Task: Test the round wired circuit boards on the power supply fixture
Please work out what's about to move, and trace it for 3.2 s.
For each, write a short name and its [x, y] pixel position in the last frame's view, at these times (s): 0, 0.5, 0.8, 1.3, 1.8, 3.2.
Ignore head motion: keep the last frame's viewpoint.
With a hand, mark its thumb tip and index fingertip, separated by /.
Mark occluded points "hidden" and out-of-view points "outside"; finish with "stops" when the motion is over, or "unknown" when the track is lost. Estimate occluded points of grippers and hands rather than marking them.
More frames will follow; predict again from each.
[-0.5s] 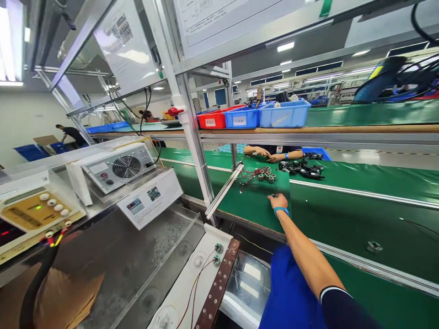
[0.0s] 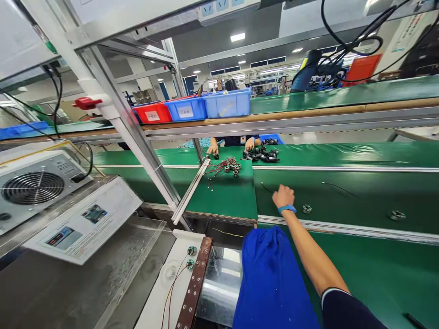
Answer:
round wired circuit board: [307, 209] [260, 215] outside outside outside outside
right hand: [276, 192]/[279, 188] [257, 216]/[258, 207] outside outside outside outside

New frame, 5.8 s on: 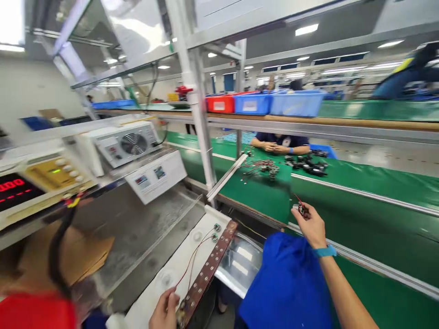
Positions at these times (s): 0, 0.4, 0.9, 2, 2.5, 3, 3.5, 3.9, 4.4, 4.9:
round wired circuit board: [303, 211] [184, 282] [157, 291] [156, 291] [157, 291] [161, 289] stops
left hand: [176, 294]/[176, 290] [162, 314]/[146, 299] outside outside [160, 323]/[174, 320] [172, 300]/[177, 306] [175, 299]/[178, 309] stops
right hand: [294, 211]/[298, 205] [179, 299]/[175, 281] [157, 298]/[163, 280] [162, 297]/[163, 285] [161, 297]/[164, 282] stops

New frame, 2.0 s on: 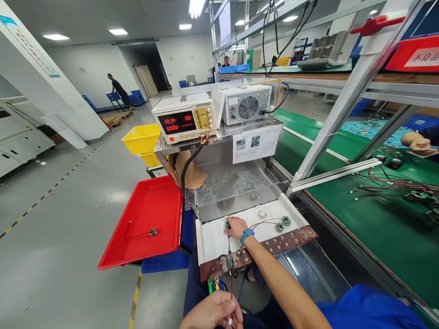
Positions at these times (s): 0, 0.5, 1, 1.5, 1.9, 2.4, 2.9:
left hand: [238, 297]/[241, 318] [234, 249]/[238, 254] [238, 240]/[239, 247] stops

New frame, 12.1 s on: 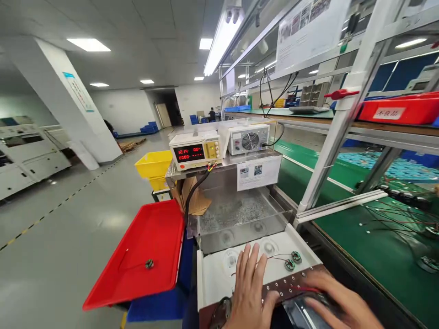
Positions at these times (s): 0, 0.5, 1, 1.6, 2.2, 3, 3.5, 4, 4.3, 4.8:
round wired circuit board: [312, 297] [236, 255] stops
left hand: [273, 290]/[266, 254] [218, 322]/outside [243, 292]/[248, 308] [245, 275]/[245, 278] stops
right hand: [311, 300]/[303, 281] [236, 260]/[233, 253] [229, 263]/[233, 255] stops

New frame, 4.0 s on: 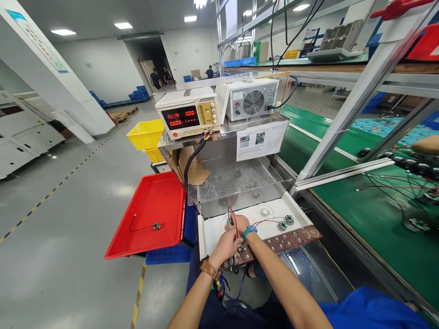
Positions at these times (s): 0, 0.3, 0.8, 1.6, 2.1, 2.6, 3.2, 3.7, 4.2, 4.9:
round wired circuit board: [230, 221] [230, 221] [230, 222] [229, 223] [229, 221] [229, 218] [426, 233] hidden hidden hidden
round wired circuit board: hidden hidden hidden hidden hidden hidden outside hidden hidden [228, 221]
left hand: [241, 239]/[240, 240] [241, 239]/[240, 239] [240, 239]/[240, 240] [239, 241]/[240, 238] [239, 240]/[240, 239] [241, 236]/[240, 237] [243, 233]/[240, 227] [243, 235]/[242, 234] [269, 254]/[260, 222] [233, 288]/[234, 297]
right hand: [227, 225]/[231, 218] [227, 225]/[231, 219] [227, 226]/[231, 219] [228, 226]/[229, 220] [228, 227]/[229, 220] [226, 223]/[229, 217] [413, 227]/[432, 234] unknown

